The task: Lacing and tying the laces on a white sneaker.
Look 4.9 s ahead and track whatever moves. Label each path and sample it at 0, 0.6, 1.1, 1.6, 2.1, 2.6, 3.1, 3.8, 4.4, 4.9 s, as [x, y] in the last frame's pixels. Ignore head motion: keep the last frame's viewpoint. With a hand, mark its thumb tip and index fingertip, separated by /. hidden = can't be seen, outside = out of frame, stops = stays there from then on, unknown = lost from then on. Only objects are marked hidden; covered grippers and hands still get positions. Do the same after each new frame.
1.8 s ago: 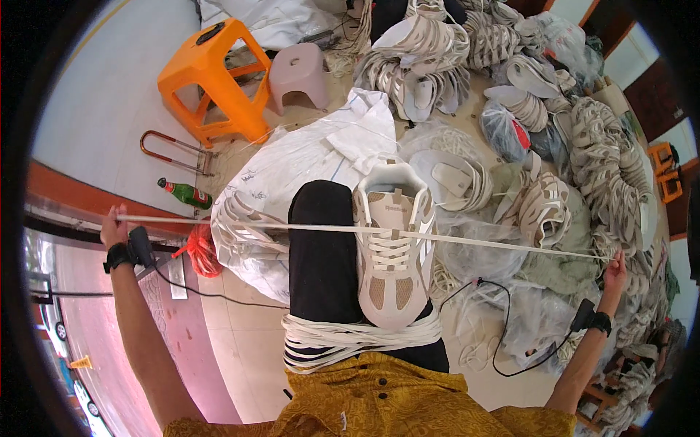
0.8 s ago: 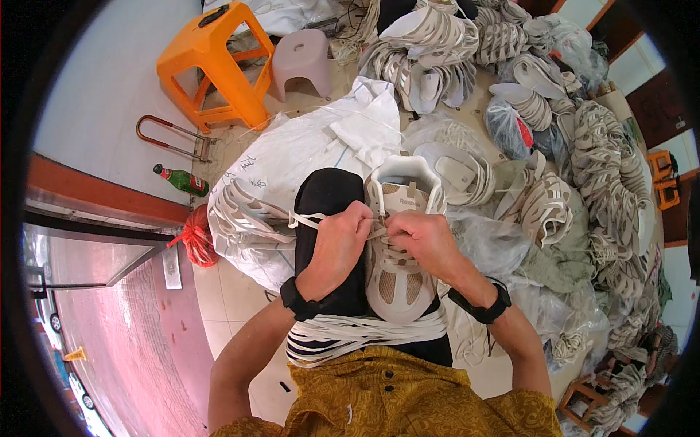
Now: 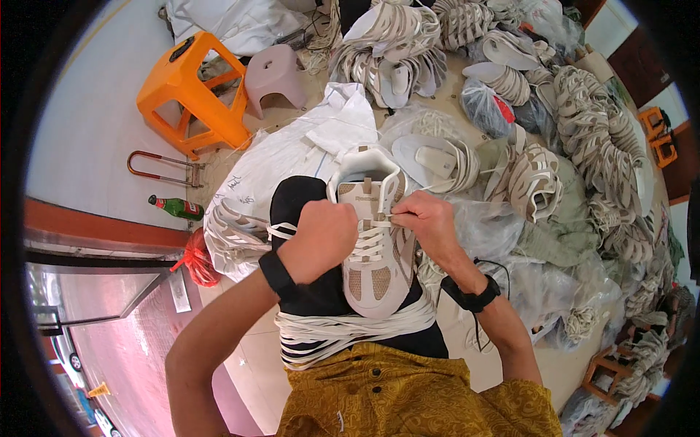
flat off-white shoelace: [370, 228] [372, 230] [375, 235] [375, 239] [372, 237] [359, 239] [365, 216] stops
left hand: [349, 228]/[339, 225] [364, 214]/[361, 213] [376, 212]/[373, 214] [378, 209]/[382, 208] [376, 211]/[371, 207] [350, 182]/[365, 177] [164, 180]/[169, 174] [273, 206]/[278, 203] [343, 232]/[345, 222] [350, 224]/[349, 219]
right hand: [397, 219]/[399, 214] [398, 220]/[403, 220] [396, 222]/[402, 222] [394, 221]/[397, 213] [398, 222]/[388, 195] [345, 226]/[345, 215] [563, 145]/[554, 142] [555, 153]/[545, 154] [380, 209]/[373, 201] [379, 212]/[385, 206]

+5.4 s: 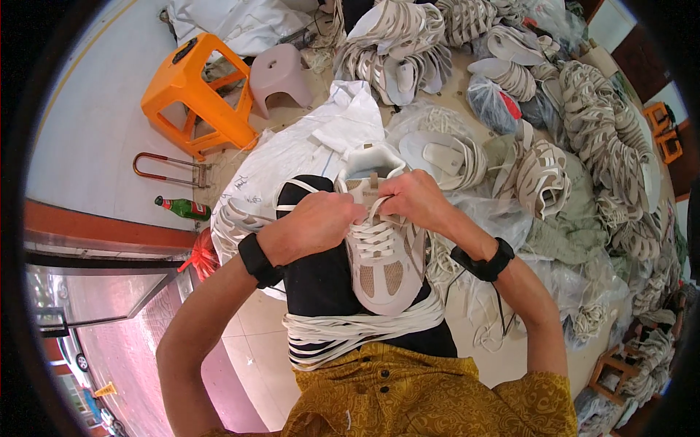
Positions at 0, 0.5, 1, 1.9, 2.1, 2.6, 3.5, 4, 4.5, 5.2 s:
left hand: [349, 224]/[348, 222] [342, 216]/[339, 213] [280, 177]/[283, 169] [258, 205]/[258, 204] [173, 194]/[178, 184] [122, 206]/[126, 202] [339, 209]/[339, 208] [340, 210]/[340, 205] [347, 217]/[347, 212] [356, 205]/[351, 204]
right hand: [385, 208]/[381, 200] [396, 214]/[399, 210] [422, 209]/[421, 202] [449, 212]/[446, 205] [580, 160]/[573, 157] [616, 147]/[606, 134] [376, 229]/[375, 225] [376, 232]/[375, 226] [392, 232]/[384, 226] [415, 208]/[408, 206]

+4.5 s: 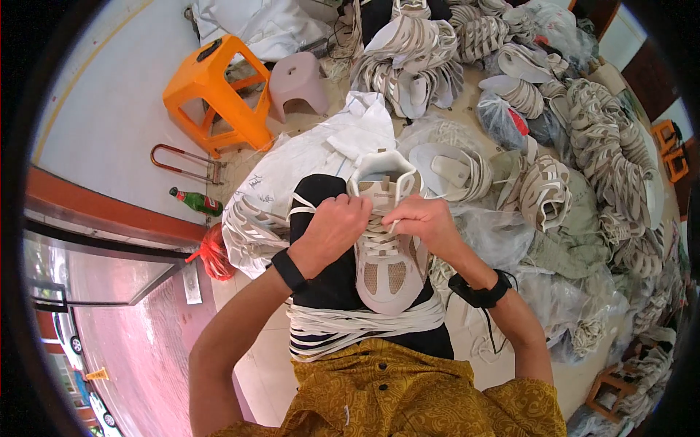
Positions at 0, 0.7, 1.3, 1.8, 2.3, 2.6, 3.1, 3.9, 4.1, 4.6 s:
flat off-white shoelace: [378, 226] [386, 218] [392, 224] [390, 224] [393, 211] [368, 205] [383, 203] stops
left hand: [356, 215]/[356, 210] [365, 205]/[361, 203] [392, 201]/[391, 205] [395, 206]/[396, 209] [277, 149]/[289, 155] [309, 128]/[333, 127] [184, 175]/[190, 167] [340, 192]/[347, 207] [340, 170]/[349, 185] [286, 151]/[297, 150]
right hand: [396, 230]/[389, 224] [419, 210]/[413, 209] [410, 218]/[414, 217] [411, 215]/[414, 215] [404, 209]/[397, 186] [372, 211]/[368, 200] [575, 170]/[566, 167] [464, 178]/[457, 178] [459, 190]/[453, 191] [493, 187]/[486, 189]

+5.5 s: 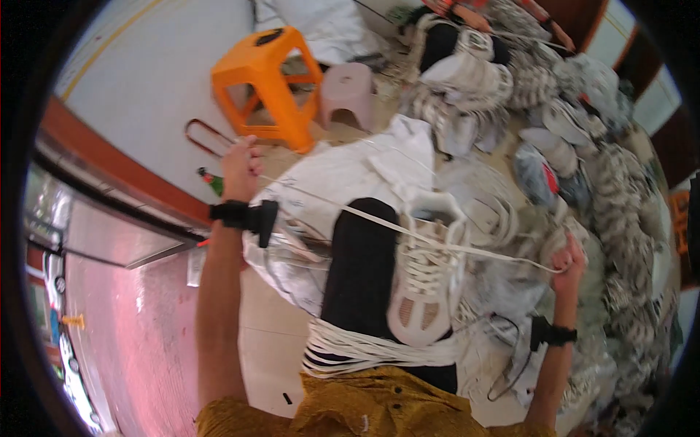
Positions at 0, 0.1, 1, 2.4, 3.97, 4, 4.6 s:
flat off-white shoelace: [429, 243] [432, 244] [416, 252] [425, 255] [426, 264] [425, 264] [430, 249]
left hand: [248, 138]/[254, 136] [275, 140]/[285, 140] [395, 235]/[394, 235] [396, 234]/[398, 229] [435, 236]/[435, 241] [435, 237]/[435, 243] [369, 149]/[375, 144]
right hand: [572, 242]/[565, 230] [556, 239]/[549, 231] unknown

